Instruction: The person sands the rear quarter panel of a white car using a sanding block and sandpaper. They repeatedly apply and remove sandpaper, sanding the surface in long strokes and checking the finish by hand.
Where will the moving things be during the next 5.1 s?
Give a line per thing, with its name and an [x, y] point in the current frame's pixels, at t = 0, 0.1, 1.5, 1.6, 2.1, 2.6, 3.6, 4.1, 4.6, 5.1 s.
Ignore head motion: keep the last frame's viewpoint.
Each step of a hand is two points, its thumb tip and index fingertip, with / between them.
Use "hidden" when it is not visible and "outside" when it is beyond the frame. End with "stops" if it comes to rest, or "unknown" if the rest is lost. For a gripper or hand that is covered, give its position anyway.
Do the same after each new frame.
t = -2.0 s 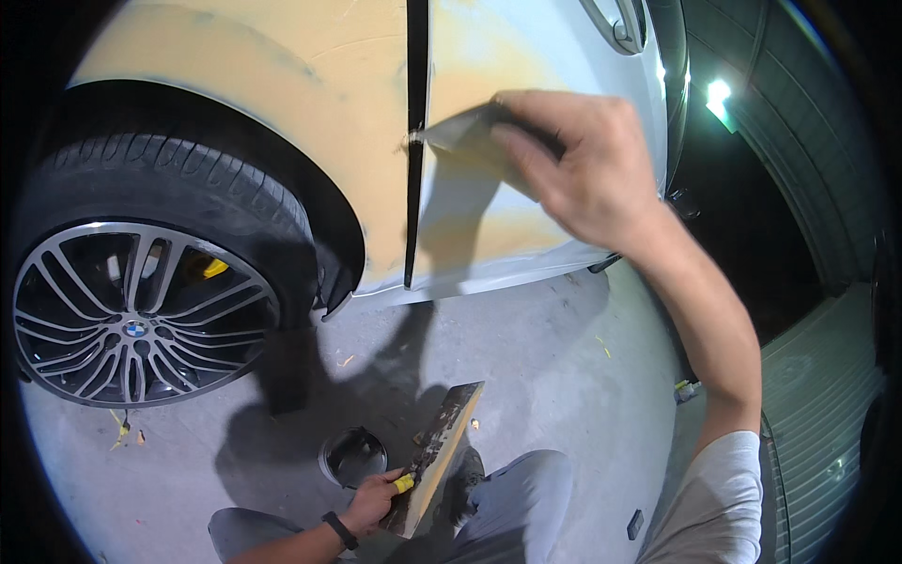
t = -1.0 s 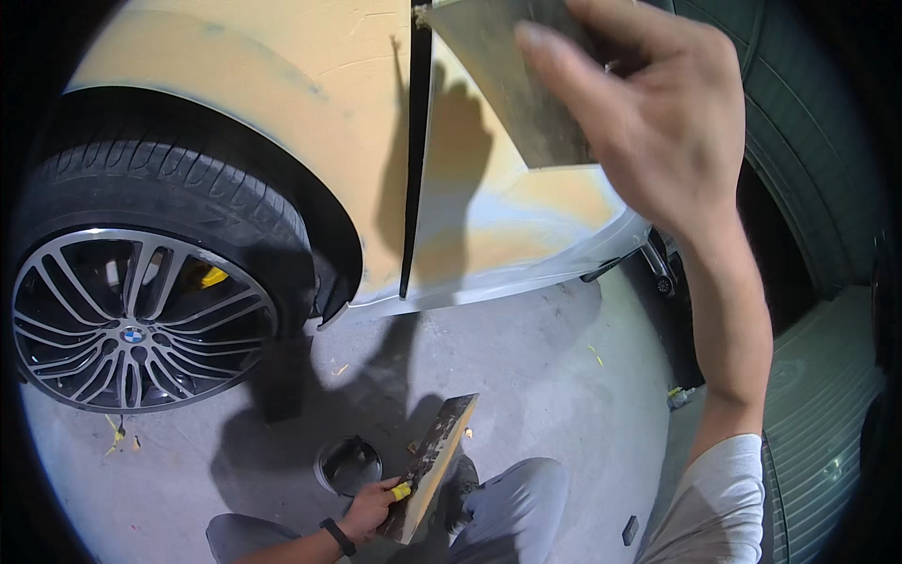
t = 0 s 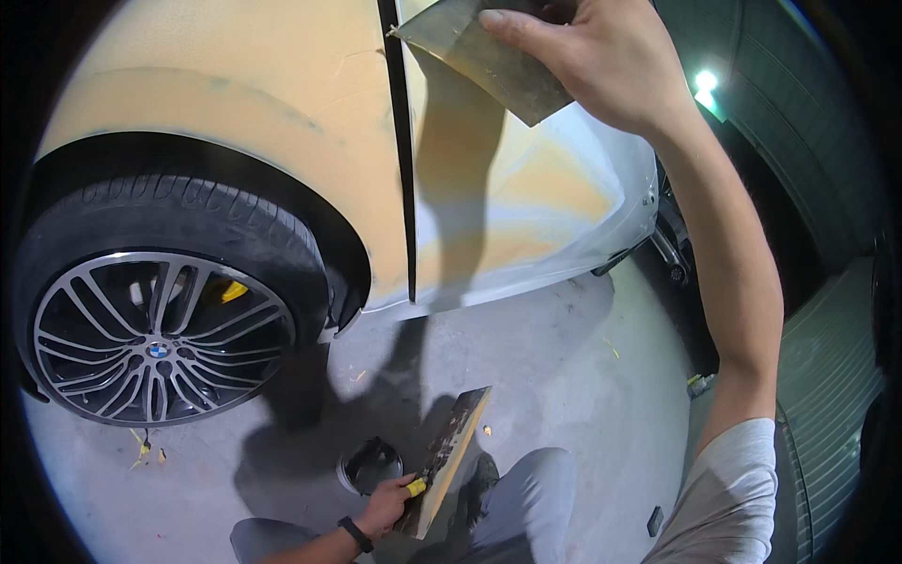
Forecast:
small metal putty spreader: [486, 56] [478, 84] [571, 428] [578, 392] [546, 379] [513, 424] [572, 203] [539, 221] [538, 214] [560, 196]
long metal filler blade with yellow grip: [447, 460] [447, 459] [475, 433] [475, 425] [504, 389] [508, 358] [493, 428] [486, 440] stops
left hand: [419, 483]/[426, 477] [419, 484]/[425, 476] [419, 458]/[433, 436] [413, 448]/[426, 422] [465, 404]/[473, 376] [479, 363]/[485, 347] [463, 454]/[467, 422] [459, 460]/[461, 430] [462, 459]/[459, 429] [452, 459]/[453, 431]
right hand: [496, 47]/[498, 37] [496, 71]/[496, 55] [584, 422]/[587, 404] [591, 391]/[594, 372] [553, 372]/[552, 356] [522, 422]/[519, 402] [571, 235]/[576, 192] [537, 247]/[538, 212] [533, 249]/[536, 208] [552, 227]/[558, 192]

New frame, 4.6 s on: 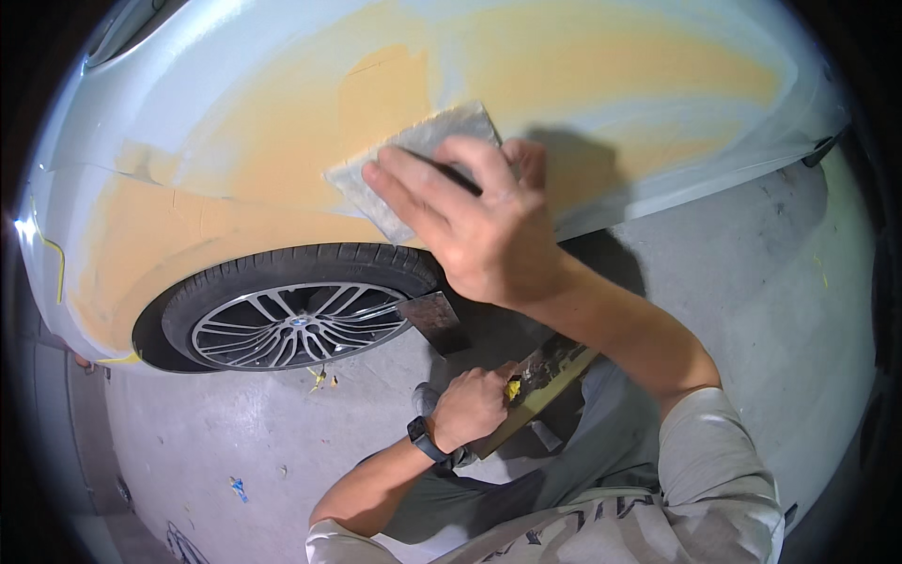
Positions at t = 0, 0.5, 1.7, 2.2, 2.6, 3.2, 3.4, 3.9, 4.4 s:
small metal putty spreader: [411, 166] [442, 118] [515, 148] [596, 365] [586, 245] [532, 244] [540, 258] [532, 167] [527, 253]
long metal filler blade with yellow grip: [536, 391] [539, 383] [540, 370] [553, 268] [530, 164] [479, 174] [486, 204] [473, 78] [475, 197]
left hand: [498, 400]/[515, 367] [493, 398]/[511, 367] [492, 391]/[509, 365] [448, 349]/[466, 329] [351, 269]/[430, 179] [354, 241]/[386, 182] [378, 265]/[419, 208] [231, 187]/[318, 93] [367, 250]/[383, 212]
right hand: [429, 208]/[389, 170] [456, 163]/[421, 122] [523, 180]/[494, 142] [597, 334]/[590, 294] [623, 193]/[572, 144] [574, 198]/[511, 145] [572, 222]/[522, 178] [569, 118]/[509, 46] [560, 212]/[509, 175]

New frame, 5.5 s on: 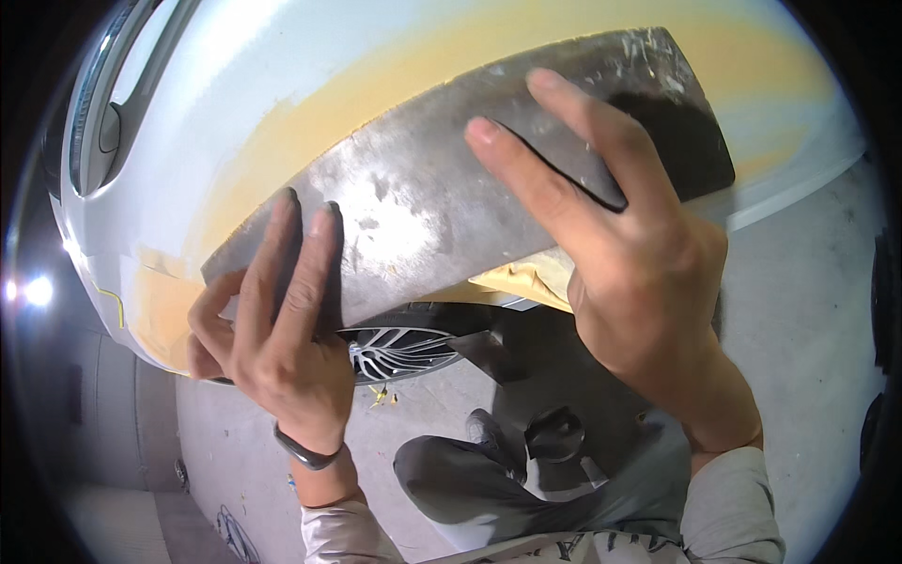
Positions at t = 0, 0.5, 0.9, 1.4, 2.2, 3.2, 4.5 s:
small metal putty spreader: [533, 278] [571, 314] [512, 266] [483, 253] [543, 325] [785, 395] [352, 100]
long metal filler blade with yellow grip: [465, 190] [516, 252] [397, 137] [396, 154] [485, 259] [668, 395] [582, 403]
left hand: [318, 274]/[321, 221] [394, 323]/[421, 278] [225, 308]/[262, 207] [223, 277]/[246, 188] [377, 316]/[376, 285] [648, 399]/[650, 382] [561, 403]/[569, 393]
right hand: [608, 217]/[498, 146] [616, 277]/[549, 231] [535, 168]/[454, 103] [514, 162]/[457, 118] [545, 272]/[508, 231] [790, 371]/[787, 361] [383, 169]/[346, 93]

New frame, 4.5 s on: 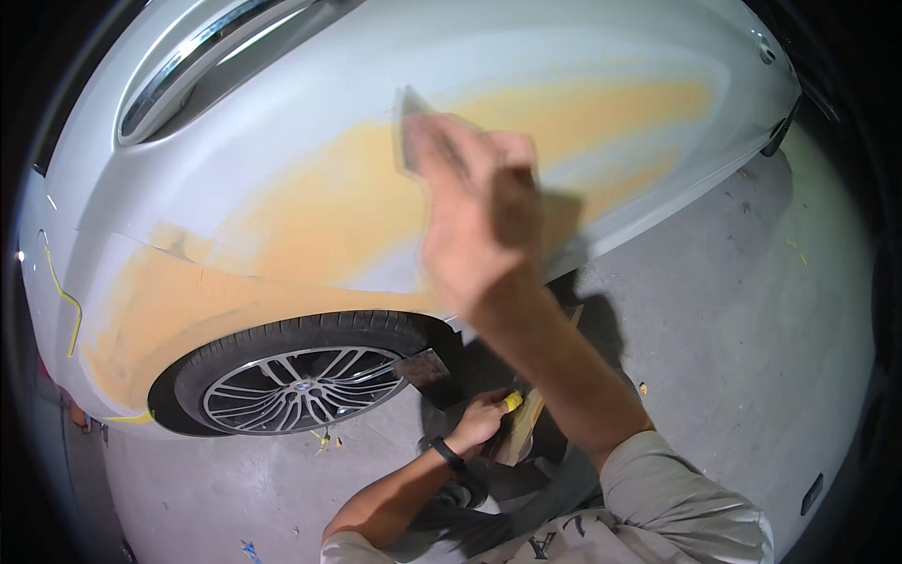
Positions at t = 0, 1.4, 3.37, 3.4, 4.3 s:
small metal putty spreader: [414, 130] [636, 304] [645, 360] [649, 364] [571, 403]
long metal filler blade with yellow grip: [533, 398] [617, 349] [611, 372] [614, 374] [587, 369]
left hand: [515, 399]/[518, 393] [503, 390]/[515, 358] [579, 393]/[571, 388] [580, 400]/[573, 393] [482, 447]/[477, 426]
right hand: [425, 179]/[412, 124] [645, 300]/[648, 278] [654, 360]/[653, 339] [656, 365]/[654, 343] [589, 401]/[586, 376]

